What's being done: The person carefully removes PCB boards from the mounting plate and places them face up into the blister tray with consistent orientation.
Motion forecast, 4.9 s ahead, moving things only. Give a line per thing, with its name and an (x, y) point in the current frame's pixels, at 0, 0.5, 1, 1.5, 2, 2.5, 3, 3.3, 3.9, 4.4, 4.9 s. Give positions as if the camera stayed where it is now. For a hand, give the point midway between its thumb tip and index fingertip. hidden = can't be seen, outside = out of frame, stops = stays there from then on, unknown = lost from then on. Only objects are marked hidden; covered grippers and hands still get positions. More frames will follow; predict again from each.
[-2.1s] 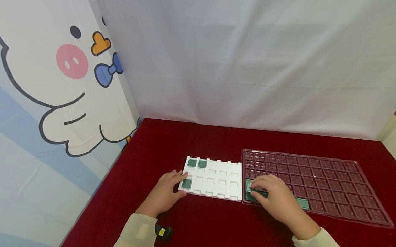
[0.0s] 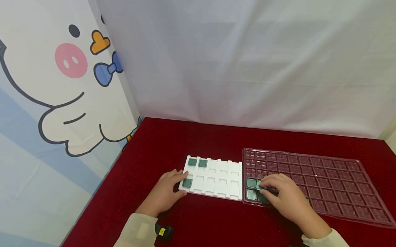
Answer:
right hand: (253, 185) (255, 184) (258, 182) (258, 182) (257, 183) (256, 183) (256, 183) (256, 183) (255, 181) (246, 177) (234, 174)

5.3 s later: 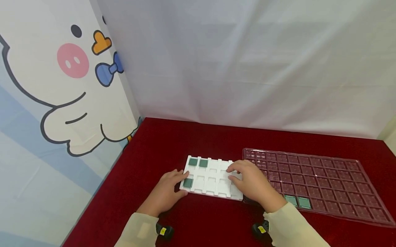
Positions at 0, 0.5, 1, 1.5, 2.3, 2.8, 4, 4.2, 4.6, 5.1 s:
right hand: (224, 172) (214, 169) (206, 165) (202, 162) (200, 163) (197, 162) (197, 162) stops

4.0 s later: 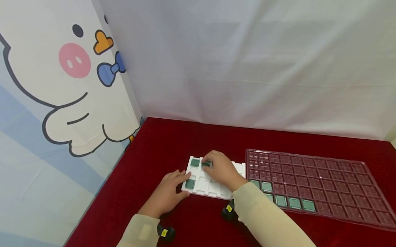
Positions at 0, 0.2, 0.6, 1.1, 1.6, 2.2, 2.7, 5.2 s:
small green square PCB: (206, 164) (207, 164) (207, 164) (208, 166) (209, 168) (211, 172) (214, 175) (231, 182)
right hand: (200, 163) (200, 163) (200, 163) (201, 165) (202, 168) (204, 172) (207, 174) (223, 181)

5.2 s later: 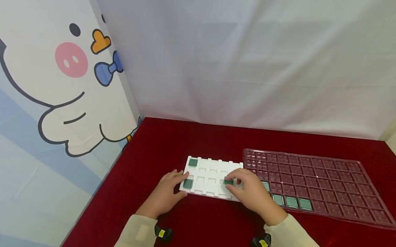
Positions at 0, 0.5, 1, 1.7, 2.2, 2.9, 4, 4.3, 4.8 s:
small green square PCB: (229, 182) (231, 184) (231, 184) (233, 186) (233, 187) (235, 188) (247, 187) (249, 186) (252, 186)
right hand: (221, 181) (223, 182) (223, 183) (224, 184) (225, 186) (227, 186) (238, 185) (239, 185) (243, 184)

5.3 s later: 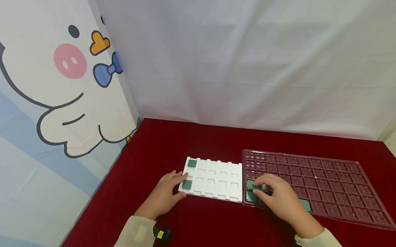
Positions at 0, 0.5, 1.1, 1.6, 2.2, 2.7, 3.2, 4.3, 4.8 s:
small green square PCB: (257, 187) (264, 188) (271, 188) (278, 188) (281, 188) (279, 188) stops
right hand: (247, 184) (253, 185) (260, 185) (267, 186) (269, 186) (268, 186) (267, 186) (259, 184) (250, 184)

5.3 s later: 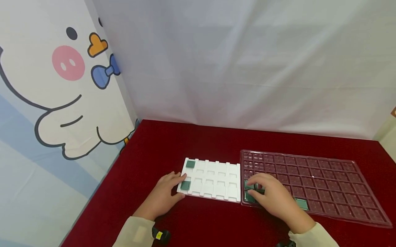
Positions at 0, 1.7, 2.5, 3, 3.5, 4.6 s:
right hand: (241, 185) (213, 182) (198, 182) (191, 182) (188, 182) (186, 181)

